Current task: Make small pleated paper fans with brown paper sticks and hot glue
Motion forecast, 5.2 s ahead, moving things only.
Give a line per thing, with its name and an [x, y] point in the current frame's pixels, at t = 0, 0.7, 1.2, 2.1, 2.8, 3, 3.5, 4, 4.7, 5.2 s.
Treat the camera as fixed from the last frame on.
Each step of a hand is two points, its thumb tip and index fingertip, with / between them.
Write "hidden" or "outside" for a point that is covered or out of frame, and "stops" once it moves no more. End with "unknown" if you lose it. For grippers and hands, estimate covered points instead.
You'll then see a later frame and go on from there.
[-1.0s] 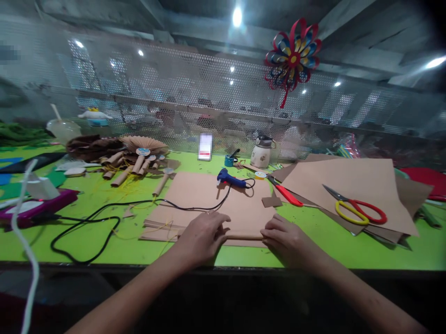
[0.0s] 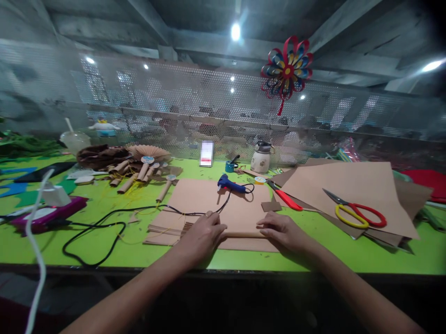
folded brown paper fan with rolled handle: [226, 234] [225, 232] [221, 240] [225, 237] [223, 235] [222, 234] [224, 231] [225, 230] [223, 227] [218, 227]
left hand: [228, 233]/[224, 238] [226, 233]/[227, 234] [223, 240]/[224, 243] [228, 236]/[226, 238] [225, 236]/[228, 232] [227, 236]/[228, 235] [228, 231]/[228, 229] [226, 231]/[224, 234] [226, 226]/[223, 227] [219, 227]/[217, 232]
right hand: [262, 230]/[259, 232] [264, 236]/[262, 235] [267, 246]/[262, 244] [267, 238]/[268, 248] [263, 240]/[260, 246] [258, 240]/[256, 243] [257, 230]/[258, 236] [261, 229]/[260, 233] [257, 230]/[256, 233] [254, 234]/[253, 236]

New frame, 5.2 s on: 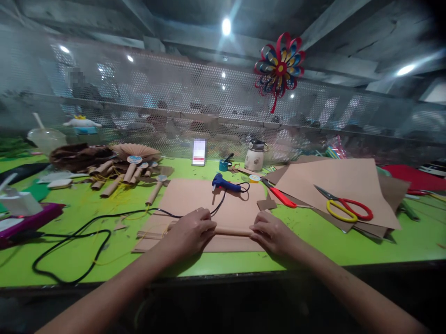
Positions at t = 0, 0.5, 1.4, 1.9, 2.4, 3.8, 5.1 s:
folded brown paper fan with rolled handle: [214, 230] [215, 231] [211, 229] [210, 226] [209, 221] [201, 222] [206, 219]
left hand: [215, 230]/[213, 235] [216, 229]/[214, 235] [209, 228]/[214, 214] [242, 247]/[241, 239] [231, 223]/[232, 227] [218, 221]/[212, 216] [225, 230]/[225, 228]
right hand: [251, 235]/[250, 237] [254, 233]/[253, 239] [250, 234]/[250, 237] [253, 234]/[253, 239] [251, 246]/[244, 244] [234, 253]/[240, 253] [238, 256]/[240, 257]

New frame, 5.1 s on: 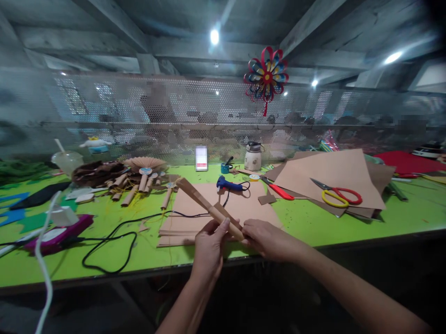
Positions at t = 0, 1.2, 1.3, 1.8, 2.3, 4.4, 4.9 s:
folded brown paper fan with rolled handle: [215, 213] [222, 200] [221, 198] [223, 196] [221, 198] [220, 204] [217, 204]
left hand: [231, 219]/[231, 219] [230, 201]/[229, 202] [230, 199]/[228, 201] [225, 194]/[230, 197] [225, 196]/[227, 198] [223, 201]/[225, 204] [221, 200]/[222, 205]
right hand: [244, 242]/[247, 243] [235, 227]/[242, 239] [235, 226]/[240, 235] [238, 223]/[239, 232] [232, 225]/[234, 232] unknown

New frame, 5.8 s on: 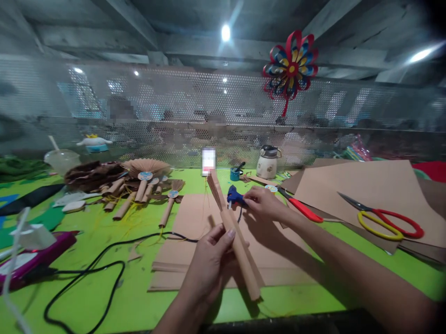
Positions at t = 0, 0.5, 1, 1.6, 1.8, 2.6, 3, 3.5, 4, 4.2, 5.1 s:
folded brown paper fan with rolled handle: [233, 232] [226, 230] [225, 235] [228, 219] [233, 223] stops
blue hot glue gun: [238, 198] [236, 197] [271, 183] [279, 201] [276, 207] stops
left hand: [238, 231]/[237, 227] [231, 227]/[228, 222] [231, 225]/[227, 226] [235, 209]/[236, 208] [241, 215]/[244, 212] [242, 217]/[248, 214] [245, 217]/[250, 215] [242, 220]/[248, 215] [244, 219]/[247, 213] stops
right hand: [246, 201]/[243, 204] [242, 205]/[240, 199] [267, 191]/[262, 193] [282, 210]/[276, 222] [281, 214]/[279, 229] [280, 216]/[284, 230] [278, 216]/[281, 229] [279, 217]/[283, 231] [279, 213]/[278, 226] [279, 216]/[281, 230] [277, 214]/[277, 227]

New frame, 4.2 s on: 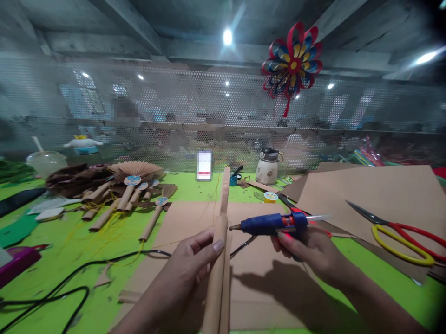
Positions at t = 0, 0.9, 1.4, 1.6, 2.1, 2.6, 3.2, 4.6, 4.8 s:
left hand: [231, 244]/[237, 230] [230, 246]/[236, 231] [228, 247]/[235, 231] [230, 249]/[236, 233] [229, 247]/[230, 236] [228, 246]/[229, 234] [229, 250]/[232, 235] [230, 247]/[234, 233] [229, 248]/[232, 236]

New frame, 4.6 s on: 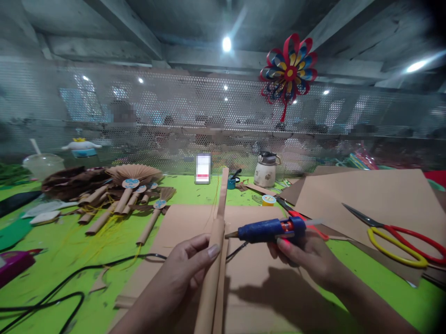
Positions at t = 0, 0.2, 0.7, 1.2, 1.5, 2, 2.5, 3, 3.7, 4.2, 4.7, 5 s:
blue hot glue gun: [272, 230] [272, 232] [272, 234] [270, 238] [269, 231] [268, 246] [267, 250] [267, 244] [267, 242] [267, 242] [267, 243] [265, 251]
left hand: [228, 250]/[232, 236] [228, 251]/[231, 239] [227, 250]/[229, 241] [227, 248]/[230, 240] [227, 250]/[230, 241] [228, 248]/[225, 242] [225, 244]/[223, 244] [223, 242]/[224, 245] [223, 243]/[218, 257] [223, 243]/[223, 253] [226, 243]/[226, 249] [225, 243]/[226, 249]
right hand: [276, 243]/[276, 260] [275, 244]/[281, 260] [279, 245]/[284, 262] [276, 250]/[277, 268] [276, 243]/[275, 261] [274, 255]/[273, 269] [274, 263]/[272, 270] [273, 260]/[273, 267] [273, 256]/[276, 267] [274, 256]/[279, 266] [273, 258]/[278, 269] [272, 266]/[275, 274]

